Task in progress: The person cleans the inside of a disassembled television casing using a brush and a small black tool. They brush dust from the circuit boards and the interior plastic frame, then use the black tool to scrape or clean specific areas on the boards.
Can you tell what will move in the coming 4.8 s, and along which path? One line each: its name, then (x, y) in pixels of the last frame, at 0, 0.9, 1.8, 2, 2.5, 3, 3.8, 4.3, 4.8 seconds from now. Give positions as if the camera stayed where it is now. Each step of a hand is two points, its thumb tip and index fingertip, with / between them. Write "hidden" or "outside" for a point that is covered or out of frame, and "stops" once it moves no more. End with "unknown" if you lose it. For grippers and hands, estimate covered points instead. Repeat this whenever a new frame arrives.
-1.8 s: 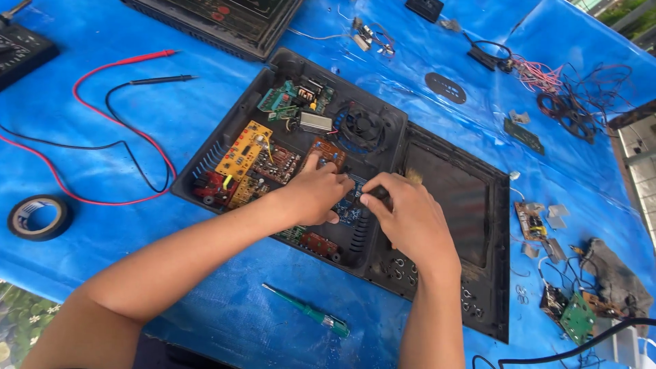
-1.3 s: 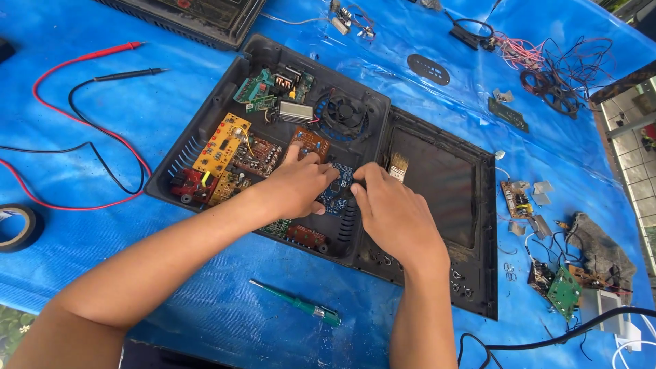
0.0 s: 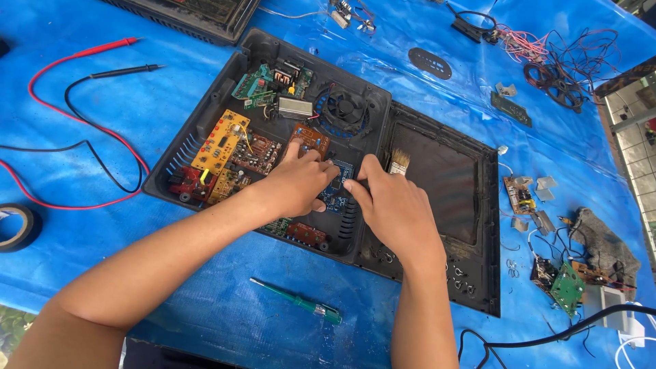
black-handled screwdriver: (357, 183) (376, 180) (365, 188) (368, 189) (373, 191) stops
right hand: (351, 186)/(363, 185) (372, 186)/(375, 178) (364, 193)/(366, 184) (367, 194)/(371, 186) (372, 196)/(374, 189) (370, 195)/(377, 197) (363, 187)/(382, 196) (368, 197)/(370, 197) (364, 186)/(380, 197)

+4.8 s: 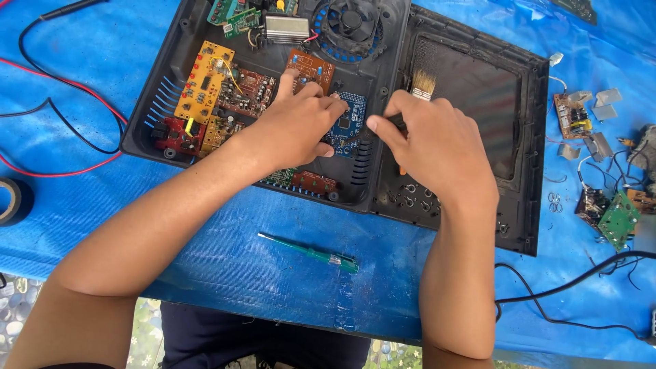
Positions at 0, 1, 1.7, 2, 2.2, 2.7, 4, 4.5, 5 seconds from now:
black-handled screwdriver: (387, 124) (393, 113) (388, 109) (387, 109) (383, 109) (379, 117) (382, 131) (384, 122) (389, 120)
right hand: (373, 121)/(393, 133) (378, 96)/(410, 124) (386, 99)/(398, 109) (386, 99)/(397, 106) (379, 105)/(392, 106) (372, 111)/(395, 113) (377, 137)/(380, 130) (377, 128)/(388, 121) (373, 119)/(392, 124)

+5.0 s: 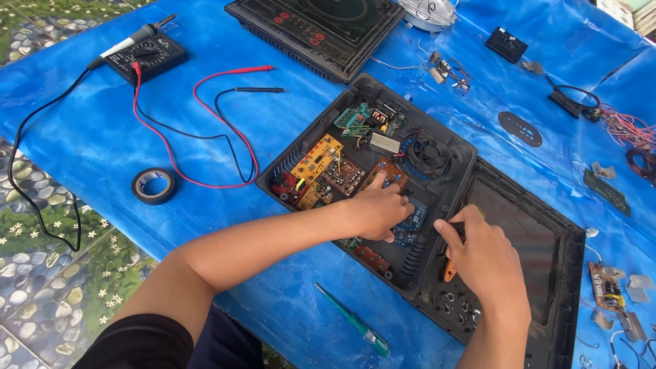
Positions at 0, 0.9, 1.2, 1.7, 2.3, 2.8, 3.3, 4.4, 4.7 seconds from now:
black-handled screwdriver: (451, 230) (447, 227) (452, 225) (455, 227) (464, 223) (520, 212) (527, 209) (519, 229) (525, 235)
left hand: (391, 242)/(402, 212) (390, 237)/(406, 211) (393, 238)/(406, 210) (392, 238)/(406, 210) (392, 238)/(403, 210) (410, 218)/(420, 199) (461, 211)/(465, 207) (474, 211)/(461, 215) (478, 212)/(460, 222)
right hand: (440, 225)/(452, 234) (440, 226)/(445, 229) (448, 226)/(451, 226) (451, 228)/(456, 229) (454, 225)/(461, 221) (539, 206)/(534, 203) (572, 207)/(550, 203) (601, 218)/(547, 231) (618, 234)/(555, 243)

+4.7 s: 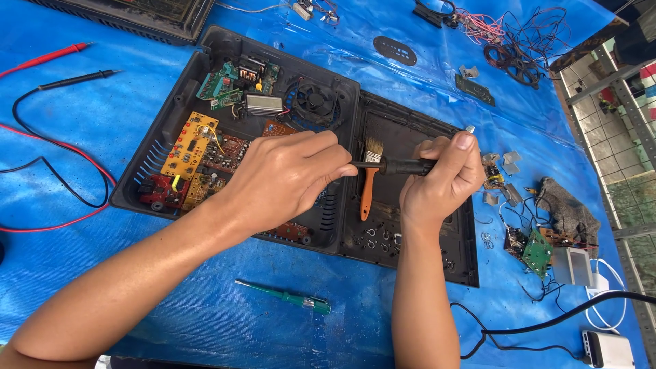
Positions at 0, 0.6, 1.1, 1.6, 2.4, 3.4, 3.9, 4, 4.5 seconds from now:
black-handled screwdriver: (400, 166) (399, 166) (396, 168) (395, 169) (406, 166) (342, 164) (341, 167) (340, 167) (350, 175)
left hand: (349, 161)/(339, 175) (356, 164)/(346, 168) (356, 164)/(346, 169) (351, 161)/(342, 167) (357, 169)/(335, 168) (298, 198)/(299, 185) (307, 203)/(295, 192) stops
right hand: (471, 137)/(429, 161) (470, 136)/(428, 161) (469, 138)/(428, 163) (471, 139)/(434, 165) (469, 140)/(448, 165) (342, 159)/(344, 156) (342, 160)/(342, 159) (341, 159)/(341, 158) (359, 179)/(358, 170)

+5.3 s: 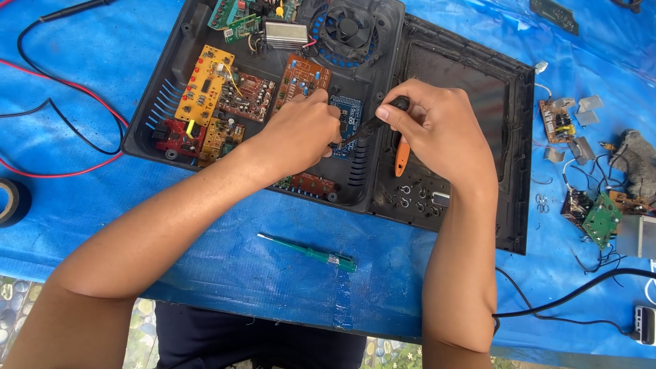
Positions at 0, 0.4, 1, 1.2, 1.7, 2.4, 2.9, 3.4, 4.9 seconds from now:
black-handled screwdriver: (379, 119) (378, 118) (380, 120) (375, 122) hidden hidden hidden hidden (363, 114)
right hand: (386, 112)/(384, 109) (386, 108)/(384, 107) (379, 116)/(378, 110) (375, 111)/(380, 116) (414, 295)/(386, 281) (484, 361)/(423, 336) unknown

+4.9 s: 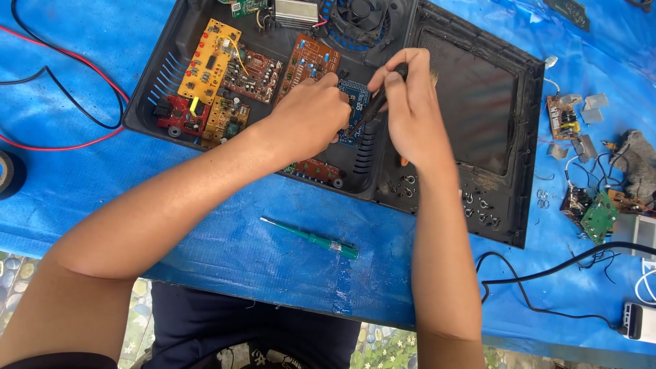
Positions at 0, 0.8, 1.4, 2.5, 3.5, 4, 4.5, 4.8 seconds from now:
black-handled screwdriver: (377, 100) (387, 104) (387, 107) (390, 119) (427, 222) (419, 250) (416, 254) (414, 259)
left hand: (330, 132)/(330, 132) (330, 135)/(330, 133) (330, 135)/(331, 132) (327, 131)/(328, 135) (336, 138)/(337, 127) (185, 368)/(187, 352) (201, 271)/(198, 253) (200, 257)/(200, 239)
right hand: (393, 73)/(390, 71) (389, 86)/(410, 86) (388, 96)/(410, 92) (384, 128)/(389, 122) (430, 238)/(434, 219) (429, 272)/(422, 248) (425, 278)/(420, 253) (423, 281)/(417, 257)

